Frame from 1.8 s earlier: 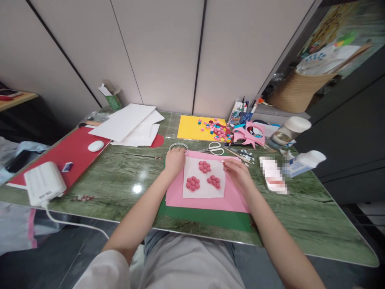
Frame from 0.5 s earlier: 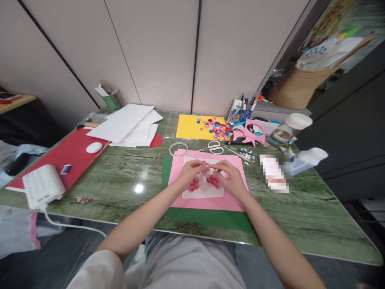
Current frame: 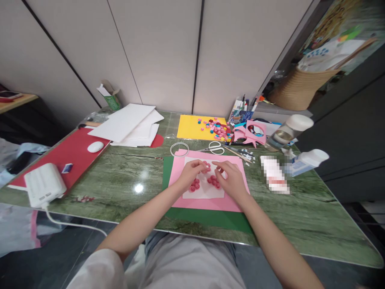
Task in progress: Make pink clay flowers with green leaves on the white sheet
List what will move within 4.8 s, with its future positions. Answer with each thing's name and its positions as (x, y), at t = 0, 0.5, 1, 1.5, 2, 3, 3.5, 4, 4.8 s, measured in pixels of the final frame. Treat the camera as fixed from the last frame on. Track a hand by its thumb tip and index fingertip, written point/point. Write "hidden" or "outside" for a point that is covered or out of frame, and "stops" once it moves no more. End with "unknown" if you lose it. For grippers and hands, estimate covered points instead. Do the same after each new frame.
small round pink petal: hidden hidden hidden hidden hidden hidden hidden (206, 130) (209, 172)
small white tape piece: (209, 165) (212, 168) (216, 170) (216, 172) (216, 173) (244, 154) (242, 152) (242, 153) hidden
left hand: (207, 167)/(206, 170) (210, 169)/(211, 169) (209, 174)/(215, 171) (209, 175)/(217, 172) (209, 174)/(216, 173) (208, 139)/(209, 140) (203, 130)/(205, 130) (207, 129)/(207, 128) (208, 173)/(209, 168)
right hand: (218, 171)/(212, 164) (215, 170)/(215, 171) (220, 170)/(219, 171) (221, 173)/(218, 173) (219, 176)/(217, 175) (244, 161)/(245, 156) (242, 161)/(243, 154) (240, 162)/(241, 154) (216, 178)/(212, 175)

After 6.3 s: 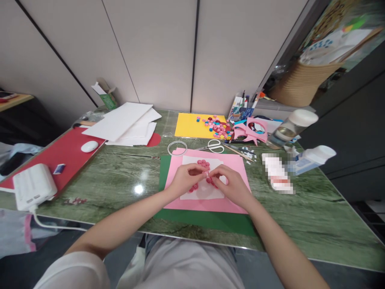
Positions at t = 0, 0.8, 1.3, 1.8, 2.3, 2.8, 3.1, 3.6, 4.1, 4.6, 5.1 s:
right hand: (214, 178)/(210, 178) (217, 176)/(212, 174) (223, 171)/(218, 169) (222, 170)/(218, 168) (212, 179)/(207, 176) (211, 177)/(210, 176) (212, 177)/(210, 176) (212, 176)/(211, 175) (212, 177)/(209, 175) (212, 177)/(210, 175) (212, 178)/(211, 179)

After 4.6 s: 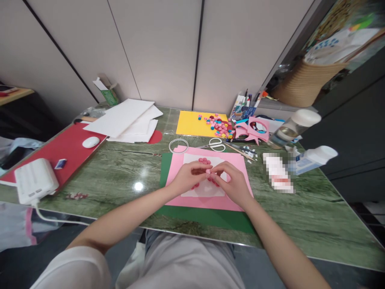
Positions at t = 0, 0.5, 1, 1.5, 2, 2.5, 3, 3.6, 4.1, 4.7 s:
right hand: (214, 175)/(211, 173) (213, 175)/(213, 177) (213, 174)/(211, 173) (213, 174)/(210, 172) (213, 174)/(211, 174) (215, 177)/(216, 177) (216, 178)/(216, 178) (215, 178)/(215, 178) (215, 178)/(215, 177) (241, 160)/(244, 157)

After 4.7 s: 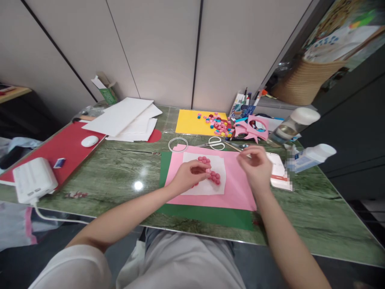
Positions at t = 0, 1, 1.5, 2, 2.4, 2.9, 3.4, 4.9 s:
white sheet with pink flowers: (203, 174) (203, 174) (203, 174) (203, 174) (203, 174) (203, 174) (203, 174) (213, 187)
small round pink petal: (208, 171) (209, 172) (210, 173) (209, 171) (210, 171) (212, 170) (223, 174) (218, 171)
left hand: (211, 175)/(211, 169) (212, 176)/(212, 170) (213, 177)/(212, 171) (212, 174)/(212, 170) (206, 166)/(210, 168) (209, 168)/(213, 172) (194, 161)/(197, 155) (194, 170)/(200, 167)

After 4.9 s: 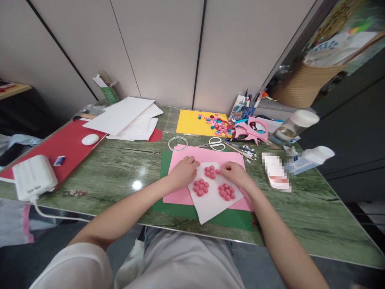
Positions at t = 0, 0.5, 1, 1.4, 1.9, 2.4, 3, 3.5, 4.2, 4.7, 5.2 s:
left hand: (195, 170)/(200, 167) (195, 170)/(200, 167) (195, 170)/(200, 167) (195, 170)/(200, 168) (200, 174)/(209, 167) (203, 176)/(211, 168) (203, 176)/(210, 168) (205, 176)/(210, 169) (187, 153)/(187, 148) (181, 153)/(181, 150) (185, 154)/(190, 150)
right hand: (221, 170)/(224, 174) (221, 170)/(224, 175) (220, 170)/(224, 175) (221, 170)/(224, 174) (220, 169)/(224, 175) (220, 170)/(223, 175) (220, 171)/(222, 175) (220, 169)/(223, 175) (215, 171)/(226, 174) (217, 167)/(224, 174) (221, 159)/(223, 164)

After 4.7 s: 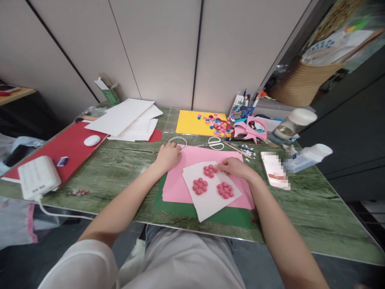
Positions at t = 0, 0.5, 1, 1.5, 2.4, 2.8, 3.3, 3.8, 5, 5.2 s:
thin white tape roll: (177, 144) (182, 143) (198, 153) (198, 152) (197, 153) (197, 154) (199, 154) (175, 143) stops
small white tape piece: hidden hidden hidden hidden hidden hidden (225, 149) (216, 155) (202, 163) (202, 163)
left hand: (180, 153)/(180, 149) (184, 153)/(189, 149) (204, 165)/(206, 162) (204, 167)/(204, 163) (201, 168)/(203, 166) (200, 168)/(201, 168) (204, 171)/(205, 170) (183, 151)/(186, 147) (199, 164)/(201, 165) (200, 164)/(202, 164)
right hand: (215, 166)/(223, 172) (219, 158)/(221, 163) (215, 161)/(211, 153) (212, 162)/(214, 161) (213, 164)/(212, 164) (212, 165)/(214, 166) (225, 151)/(224, 153) (219, 158)/(216, 156) (212, 166)/(203, 162) (212, 167)/(204, 162)

